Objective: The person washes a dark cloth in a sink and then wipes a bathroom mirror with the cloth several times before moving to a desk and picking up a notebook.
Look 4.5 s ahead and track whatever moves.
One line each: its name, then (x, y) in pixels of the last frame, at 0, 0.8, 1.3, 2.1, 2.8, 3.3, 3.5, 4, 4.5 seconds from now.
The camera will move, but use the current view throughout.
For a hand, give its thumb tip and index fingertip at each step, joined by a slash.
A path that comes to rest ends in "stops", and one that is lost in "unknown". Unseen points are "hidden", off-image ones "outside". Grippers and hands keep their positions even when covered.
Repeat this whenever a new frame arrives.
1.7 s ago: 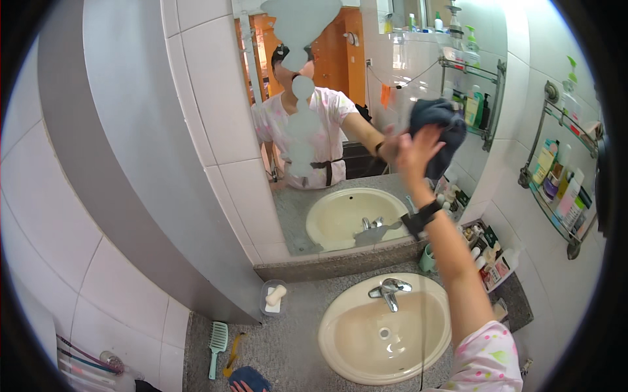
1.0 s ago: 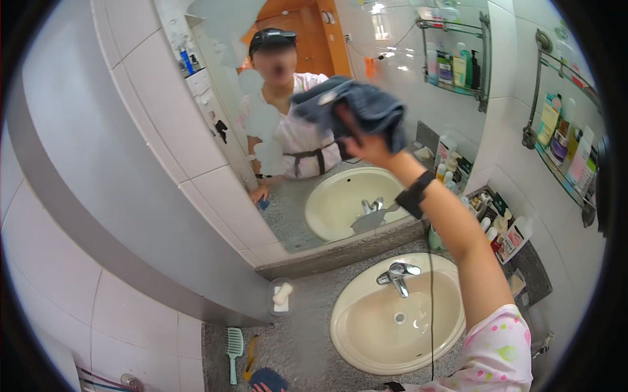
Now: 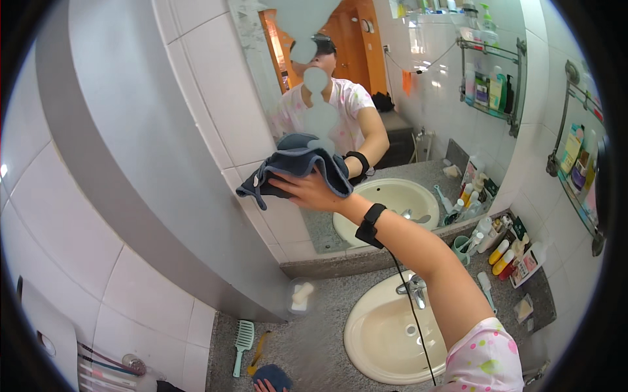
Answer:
dark navy cloth: (294, 174) (468, 80) (320, 185) (373, 196) (482, 192) (364, 241) (357, 262) (356, 287) (324, 374)
right hand: (292, 199)/(272, 177) (440, 68)/(455, 58) (327, 200)/(300, 191) (350, 212)/(355, 199) (482, 174)/(491, 181) (383, 224)/(368, 227) (365, 231)/(350, 236) (342, 303)/(342, 286) (337, 391)/(322, 383)

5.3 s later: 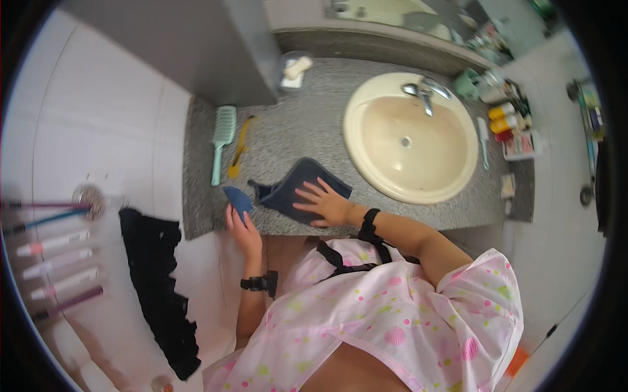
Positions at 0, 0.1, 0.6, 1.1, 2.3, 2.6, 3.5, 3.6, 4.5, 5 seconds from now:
dark navy cloth: (302, 190) (321, 194) (451, 211) (457, 210) (472, 207) (461, 208) (439, 227) (454, 231) (397, 145) (394, 152)
blue teardrop-shaped scrubbing pad: (237, 201) (247, 183) (263, 174) (263, 174) (263, 174) (263, 174) (272, 176) (273, 179) (263, 175) (263, 175)
left hand: (245, 211)/(236, 203) (257, 198)/(247, 186) unknown
right hand: (314, 222)/(296, 202) (330, 227)/(316, 206) (434, 226)/(447, 210) (435, 212)/(451, 203) (458, 207)/(472, 200) (445, 212)/(458, 204) (441, 231)/(442, 224) (461, 222)/(460, 218) (394, 153)/(395, 142) (394, 170)/(396, 160)

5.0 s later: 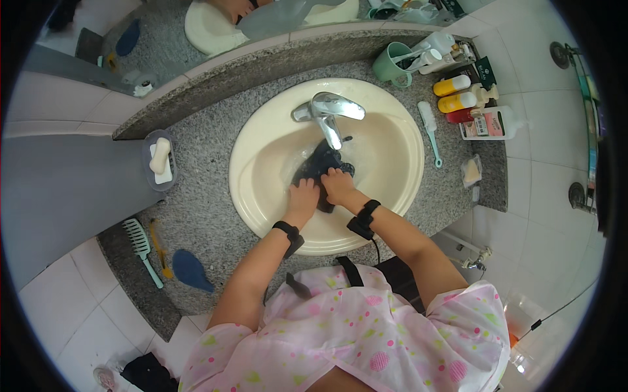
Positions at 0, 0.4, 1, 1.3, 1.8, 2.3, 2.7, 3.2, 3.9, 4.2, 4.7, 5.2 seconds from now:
dark navy cloth: (322, 171) (321, 165) (355, 183) (336, 171) (326, 174) (321, 183) (332, 186) (335, 189) (334, 196) (342, 213) (321, 194) (316, 201)
left hand: (311, 196)/(313, 188) (321, 188)/(316, 179) (298, 193)/(299, 188) (313, 189)/(314, 187) (307, 194)/(307, 192) (315, 199)/(313, 174) (326, 193)/(322, 168) (331, 195)/(334, 179) (330, 197)/(328, 179) (327, 201)/(332, 192) (308, 191)/(314, 186) (314, 207)/(316, 201)
right hand: (326, 195)/(326, 180) (325, 187)/(324, 179) (391, 181)/(386, 177) (352, 183)/(350, 178) (341, 176)/(340, 164) (336, 177)/(331, 165) (349, 189)/(343, 177) (337, 198)/(336, 164) (346, 210)/(344, 187) (344, 209)/(327, 199) (321, 209)/(324, 197) (327, 199)/(325, 191)

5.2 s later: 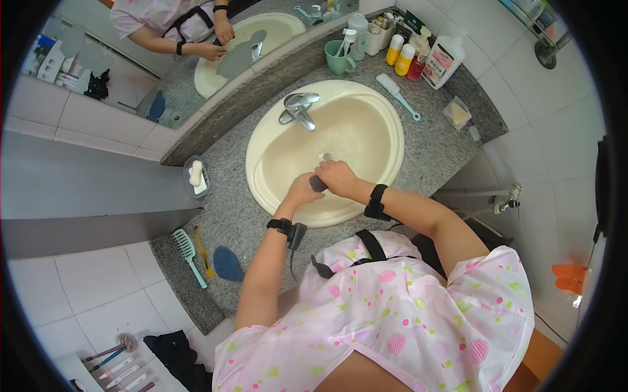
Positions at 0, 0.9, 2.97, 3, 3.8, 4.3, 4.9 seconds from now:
dark navy cloth: (318, 183) (321, 192) (409, 356) (411, 362) outside outside outside
left hand: (317, 189)/(318, 183) (314, 194)/(314, 191) (393, 343)/(403, 333) (398, 350)/(408, 340) outside outside outside
right hand: (327, 179)/(322, 173) (331, 195)/(329, 191) (395, 370)/(415, 354) (396, 376)/(416, 361) outside outside outside

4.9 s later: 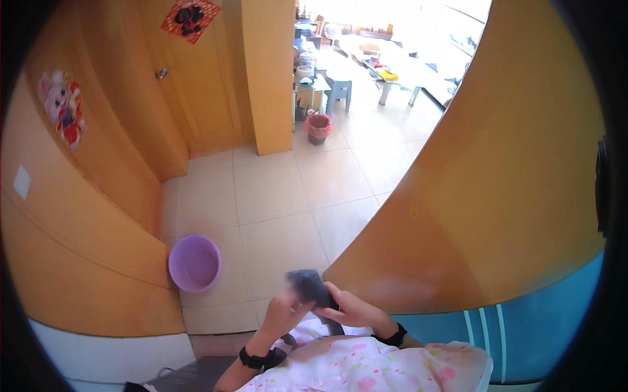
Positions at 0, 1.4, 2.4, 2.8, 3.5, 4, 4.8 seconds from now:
dark navy cloth: (311, 289) (295, 157) (353, 95) (359, 91) (379, 66) (383, 54) (383, 45)
left hand: (311, 302)/(309, 293) (288, 172)/(288, 157) (343, 94)/(347, 91) (351, 92)/(354, 94) (372, 60)/(369, 59) (373, 54)/(375, 52) (376, 46)/(374, 45)
right hand: (317, 311)/(314, 290) (301, 162)/(302, 159) (361, 100)/(363, 97) (371, 88)/(372, 87) (392, 68)/(398, 71) (392, 58)/(392, 55) (389, 43)/(389, 44)

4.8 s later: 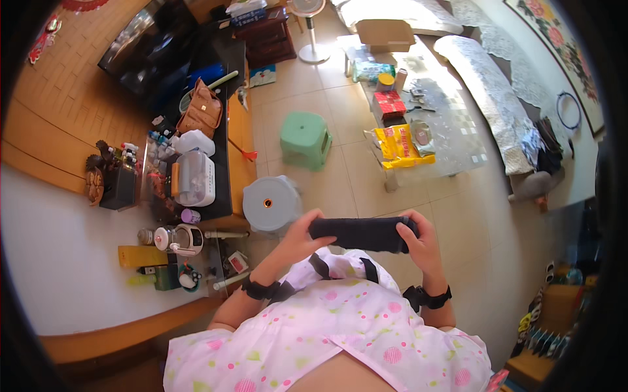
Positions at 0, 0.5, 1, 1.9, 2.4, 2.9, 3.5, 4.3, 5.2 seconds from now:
dark navy cloth: (361, 234) (275, 172) (271, 137) (297, 274) (310, 284) (314, 280) (315, 279) (320, 321) (301, 297)
green plastic stool: (305, 139) (305, 139) (305, 139) (305, 139) (306, 139) (305, 131) (303, 124) (277, 211) (266, 211)
left hand: (331, 239)/(323, 228) (270, 169)/(266, 164) (261, 141)/(256, 137) (278, 277)/(272, 290) (298, 286)/(288, 304) (304, 282)/(296, 298) (310, 292)/(303, 300) (321, 336)/(316, 341) (299, 312)/(291, 316)
right hand: (397, 224)/(396, 223) (372, 146)/(364, 133) (353, 108)/(350, 108) (337, 130)/(339, 145) (335, 130)/(329, 143) (329, 120)/(328, 130) (321, 99)/(320, 110) (261, 179)/(271, 184) (269, 198)/(269, 185)

